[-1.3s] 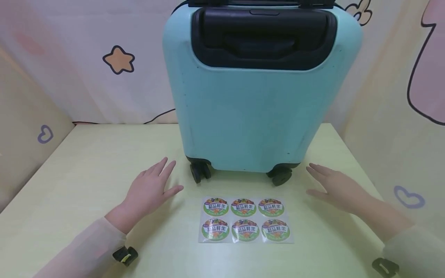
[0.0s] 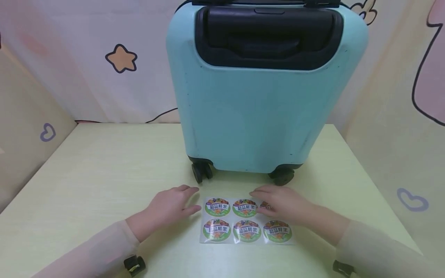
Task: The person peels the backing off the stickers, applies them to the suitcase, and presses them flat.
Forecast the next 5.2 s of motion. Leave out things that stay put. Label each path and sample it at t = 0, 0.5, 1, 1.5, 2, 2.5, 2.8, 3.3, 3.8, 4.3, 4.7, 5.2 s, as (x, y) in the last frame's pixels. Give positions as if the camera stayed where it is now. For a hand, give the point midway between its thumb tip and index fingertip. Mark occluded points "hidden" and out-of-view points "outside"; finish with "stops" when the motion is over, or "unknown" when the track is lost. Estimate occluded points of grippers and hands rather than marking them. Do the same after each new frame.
glossy white sticker backing sheet: (246, 221) (246, 221) (247, 221) (248, 220) (249, 218) (251, 218) (251, 218) (252, 216) (252, 215) (252, 213) stops
oval fruit sticker: (217, 207) (217, 207) (218, 209) (219, 206) (221, 201) (223, 202) (224, 202) (224, 203) (225, 201) (225, 199) (225, 197) (227, 195)
oval fruit sticker: (216, 230) (216, 230) (219, 233) (219, 228) (223, 228) (225, 228) (226, 228) (229, 227) (229, 225) (231, 224) (230, 224) (226, 222)
left hand: (202, 195) (207, 199) (212, 202) (213, 199) (217, 204) (221, 205) (222, 205) (223, 203) (223, 202) (224, 201) (222, 201) (218, 199)
right hand: (254, 199) (239, 208) (232, 213) (233, 211) (224, 205) (223, 205) (223, 205) (223, 204) (223, 203) (227, 200) (230, 197) (234, 193)

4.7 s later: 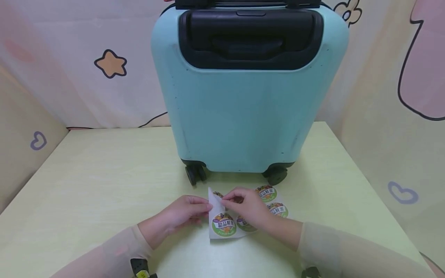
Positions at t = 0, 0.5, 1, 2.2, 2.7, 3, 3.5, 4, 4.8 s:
oval fruit sticker: (219, 198) (221, 196) (224, 195) (232, 192) (233, 191) (232, 191) (226, 189) (231, 183) (223, 173)
oval fruit sticker: (224, 225) (220, 223) (219, 222) (216, 223) (214, 226) stops
left hand: (216, 202) (212, 201) (210, 200) (208, 199) (206, 201) (205, 197) (226, 186) (225, 183) (212, 172)
right hand: (224, 198) (228, 194) (233, 192) (242, 187) (244, 186) (244, 186) (234, 186) (230, 187) (237, 170)

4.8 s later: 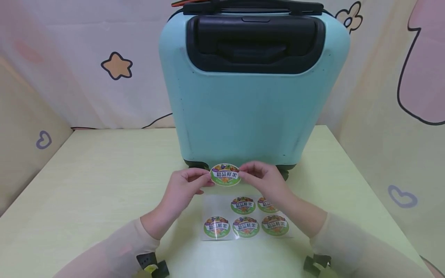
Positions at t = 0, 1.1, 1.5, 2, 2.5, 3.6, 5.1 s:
oval fruit sticker: (225, 175) (219, 129) (204, 107) (194, 96) (193, 93) stops
left hand: (215, 173) (180, 117) (174, 93) (174, 83) (177, 79) (177, 78) (180, 76)
right hand: (240, 172) (237, 132) (223, 112) (213, 100) (210, 97) stops

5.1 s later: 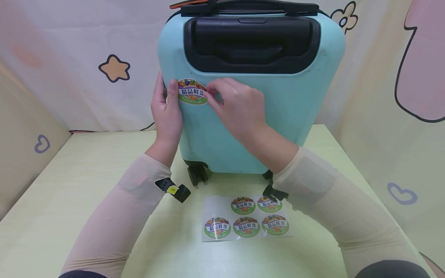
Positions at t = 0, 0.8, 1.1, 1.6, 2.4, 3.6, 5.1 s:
left hand: (178, 77) (183, 80) (185, 83) (190, 87) (190, 88) (190, 78) (179, 82)
right hand: (210, 96) (211, 94) (211, 94) (211, 94) (234, 71) stops

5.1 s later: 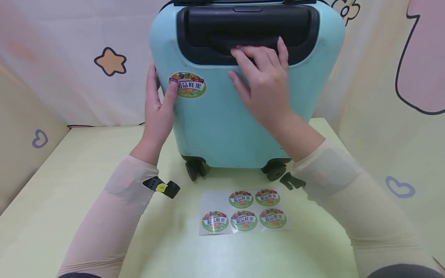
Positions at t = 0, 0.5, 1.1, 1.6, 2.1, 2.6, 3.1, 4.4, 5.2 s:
glossy white sticker backing sheet: (243, 210) (243, 210) (243, 210) (243, 210) (243, 210) (243, 210) (241, 207) (236, 201) (235, 200)
oval fruit sticker: (215, 222) (215, 222) (215, 222) (215, 222) (215, 222) (215, 222) (216, 215) (217, 210) (229, 199)
left hand: (174, 75) (180, 74) (169, 77) (171, 122) (187, 170) (194, 196) (201, 196) (220, 211) (209, 209)
right hand: (232, 64) (232, 65) (231, 80) (233, 153) (235, 190) (233, 220) (230, 219) (220, 209) (238, 192)

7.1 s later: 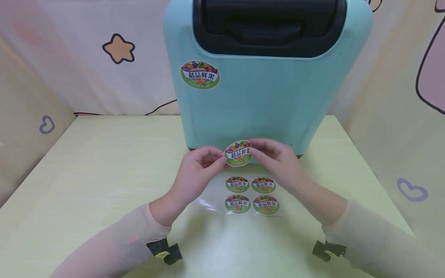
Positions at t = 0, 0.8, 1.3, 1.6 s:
oval fruit sticker: (238, 153) (255, 112) (252, 85) (251, 81)
left hand: (228, 158) (214, 115) (228, 78) (241, 70)
right hand: (250, 146) (272, 115) (270, 88) (269, 85)

